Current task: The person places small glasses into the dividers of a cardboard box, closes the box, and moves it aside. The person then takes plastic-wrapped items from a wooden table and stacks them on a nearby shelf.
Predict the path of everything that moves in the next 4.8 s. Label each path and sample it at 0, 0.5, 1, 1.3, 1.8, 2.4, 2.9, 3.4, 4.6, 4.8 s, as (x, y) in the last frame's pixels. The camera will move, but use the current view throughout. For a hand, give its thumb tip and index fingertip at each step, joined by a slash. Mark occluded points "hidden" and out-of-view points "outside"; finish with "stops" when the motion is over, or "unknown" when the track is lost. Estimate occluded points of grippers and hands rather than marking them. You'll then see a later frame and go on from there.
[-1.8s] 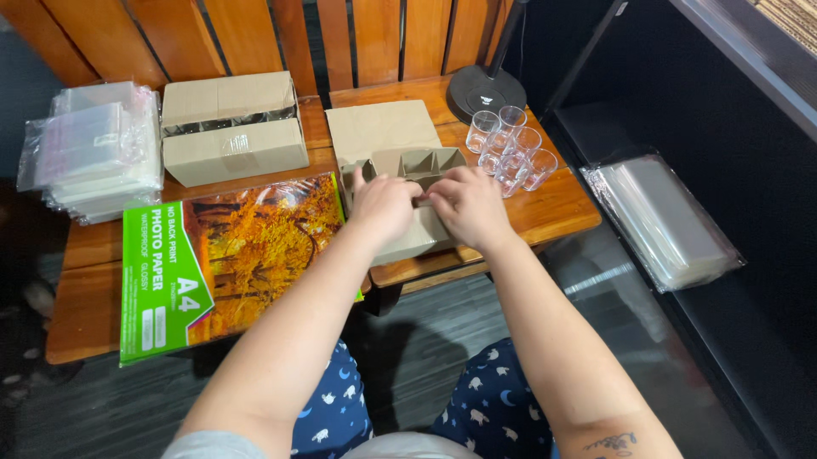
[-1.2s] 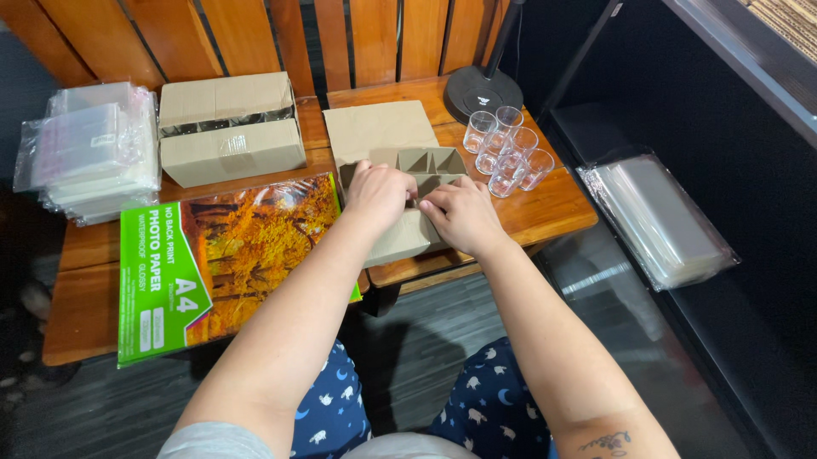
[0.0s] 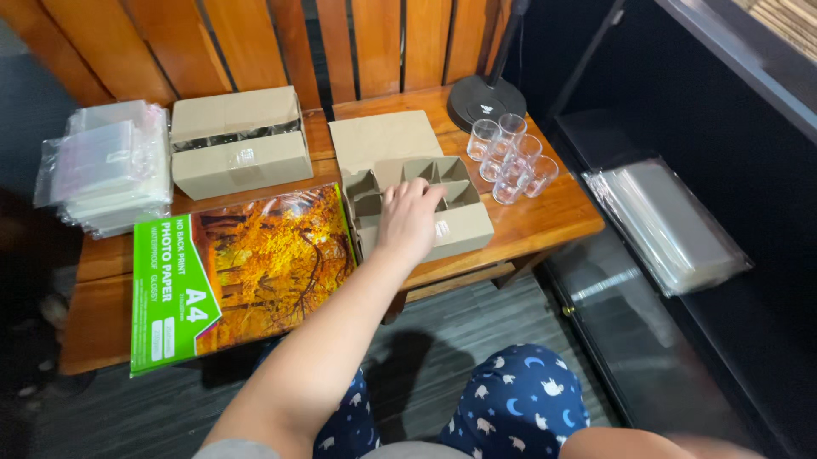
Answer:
left hand: (422, 209)/(443, 196) (444, 195)/(454, 206) (436, 197)/(442, 206) (447, 195)/(447, 204) (446, 202)/(445, 209) (441, 199)/(443, 177) (431, 205)/(410, 181) (430, 206)/(408, 181) (422, 207)/(410, 184) (420, 206)/(409, 183)

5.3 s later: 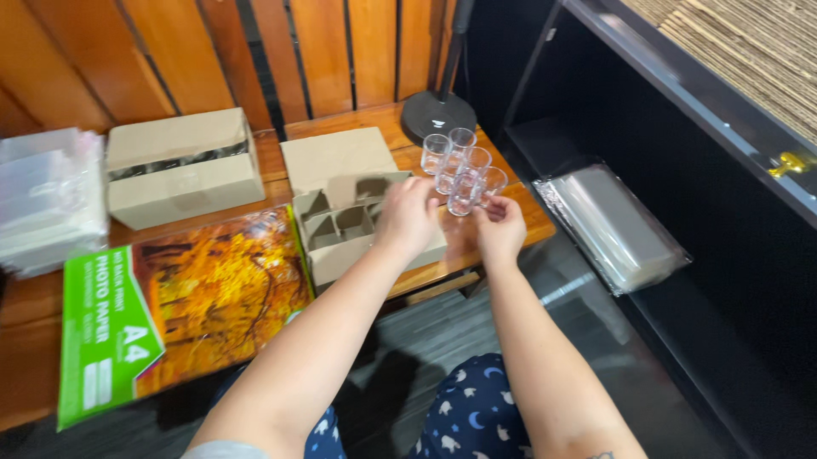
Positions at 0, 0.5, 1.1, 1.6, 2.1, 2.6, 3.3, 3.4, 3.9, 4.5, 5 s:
clear shot glass: (463, 193) (469, 187) (473, 184) (439, 191) (424, 201) (417, 200) (410, 204) stops
left hand: (432, 200)/(433, 185) (469, 209)/(459, 194) (470, 196)/(464, 181) (418, 224)/(419, 190) (407, 235)/(405, 215) (411, 233)/(401, 210) (411, 233)/(403, 210) (412, 233)/(403, 210) (473, 193)/(467, 180) (482, 195)/(481, 183) (478, 197)/(487, 180)
right hand: (473, 207)/(489, 198) (459, 202)/(481, 193) (464, 199)/(491, 185) (434, 207)/(453, 176) (424, 211)/(438, 179) (418, 208)/(408, 180) (412, 213)/(406, 205) (414, 215)/(408, 205) (491, 195)/(493, 184) (482, 196)/(512, 171) (483, 190)/(511, 169)

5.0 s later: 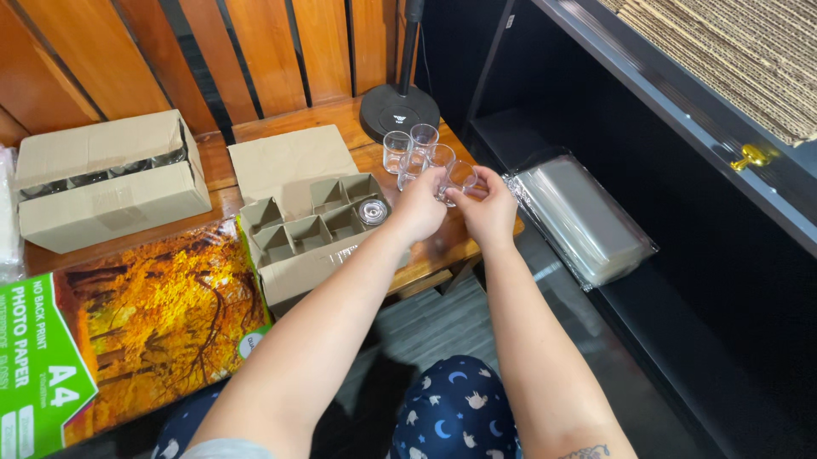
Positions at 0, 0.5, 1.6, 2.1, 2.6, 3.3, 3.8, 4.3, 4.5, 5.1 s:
clear shot glass: (457, 182) (368, 201) (343, 222) stops
clear shot glass: (412, 171) (412, 171) (412, 171) (412, 171) (412, 171) (412, 171) (414, 164) (419, 168) (420, 170) (335, 217)
left hand: (440, 199)/(450, 180) (344, 227)/(355, 180) (322, 240)/(324, 217) (326, 240)/(323, 220) (325, 241)/(324, 220) (396, 181)/(399, 164) (417, 176)/(413, 172) (414, 180)/(410, 170) (410, 186)/(408, 169) (297, 236)/(305, 215)
right hand: (446, 191)/(474, 168) (360, 210)/(388, 174) (333, 234)/(351, 207) (333, 234)/(351, 207) (333, 236)/(352, 209) (415, 189)/(437, 173) (407, 182)/(430, 173) (408, 183)/(430, 176) (404, 188)/(433, 172) (329, 237)/(333, 192)

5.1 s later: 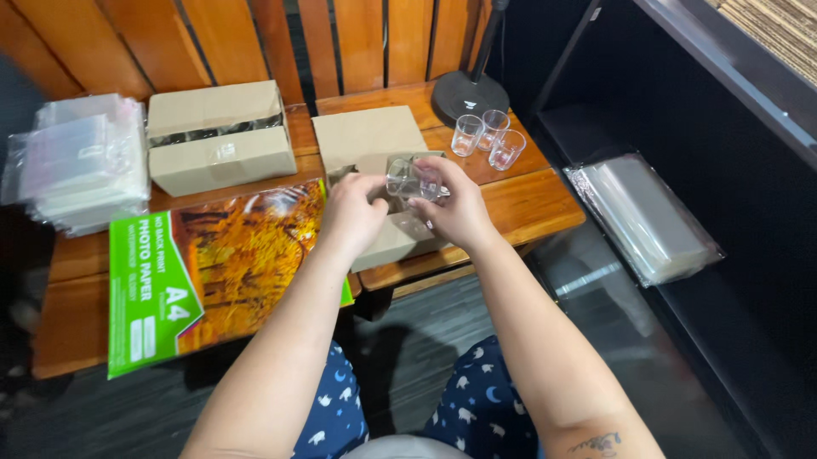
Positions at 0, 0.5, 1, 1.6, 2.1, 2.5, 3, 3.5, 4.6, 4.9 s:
clear shot glass: (416, 186) (387, 198) (371, 198) (379, 194) (387, 194) stops
clear shot glass: (506, 150) (506, 150) (506, 150) (506, 150) (506, 150) (506, 150) (507, 151) (511, 150) (362, 192) (355, 201)
left hand: (380, 200)/(388, 182) (373, 214)/(367, 196) (367, 208)/(364, 199) (373, 206)/(376, 198) (382, 203)/(384, 198) (474, 176)/(478, 171) (508, 162)/(506, 153) (515, 163)/(513, 144) (342, 216)/(345, 181) (339, 223)/(338, 197)
right hand: (411, 203)/(420, 162) (401, 205)/(378, 180) (380, 207)/(363, 201) (382, 210)/(383, 203) (443, 199)/(437, 191) (527, 175)/(527, 169) (502, 167)/(526, 142) (506, 162)/(526, 142) (352, 214)/(378, 172) (353, 222)/(367, 180)

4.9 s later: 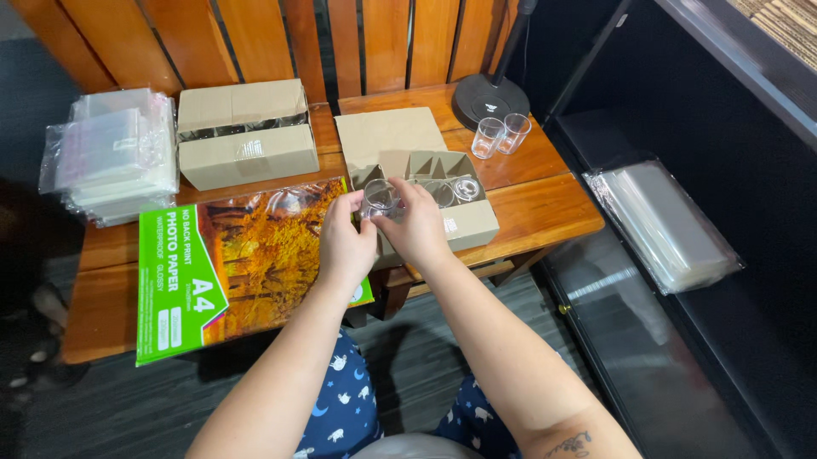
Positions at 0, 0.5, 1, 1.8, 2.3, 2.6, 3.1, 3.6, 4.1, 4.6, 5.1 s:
clear shot glass: (488, 138) (488, 138) (488, 138) (488, 138) (488, 138) (488, 138) (489, 137) (489, 128) (467, 147) (456, 166) (458, 169)
left hand: (363, 221)/(363, 195) (369, 225)/(358, 203) (372, 226)/(356, 202) (374, 226)/(356, 203) (401, 178)/(402, 162) (452, 129)/(460, 124) (480, 142)/(483, 121) (480, 134)/(481, 113) (457, 156)/(457, 130) (450, 173)/(446, 152) (449, 175)/(443, 157)
right hand: (376, 220)/(391, 179) (375, 219)/(387, 190) (376, 217)/(386, 195) (380, 215)/(387, 195) (469, 170)/(465, 162) (506, 154)/(512, 150) (490, 145)/(510, 138) (486, 136)/(506, 129) (464, 161)/(487, 138) (455, 178)/(472, 157) (456, 178)/(467, 157)

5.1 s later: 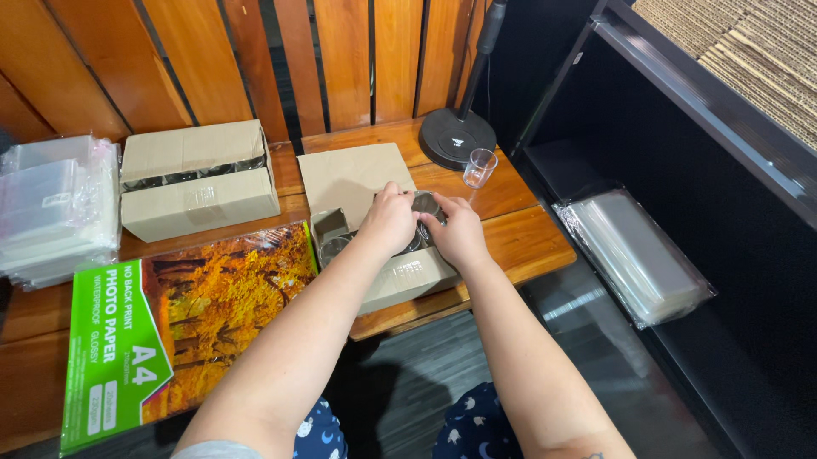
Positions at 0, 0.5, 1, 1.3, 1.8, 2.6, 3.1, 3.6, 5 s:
clear shot glass: (479, 168) (479, 168) (479, 168) (479, 168) (484, 168) (452, 180) (407, 203) (389, 206) (391, 213)
left hand: (415, 215)/(409, 196) (415, 216)/(409, 196) (438, 192)/(437, 174) (465, 179)/(461, 155) (479, 176)/(478, 161) (423, 194)/(433, 171) (360, 220)/(383, 191) (364, 224)/(378, 199) (374, 225)/(373, 207)
right hand: (424, 217)/(435, 195) (424, 218)/(434, 196) (483, 200)/(492, 191) (484, 187)/(505, 171) (472, 183)/(489, 164) (441, 201)/(467, 173) (400, 223)/(412, 183) (390, 218)/(375, 195) (355, 255)/(384, 218)

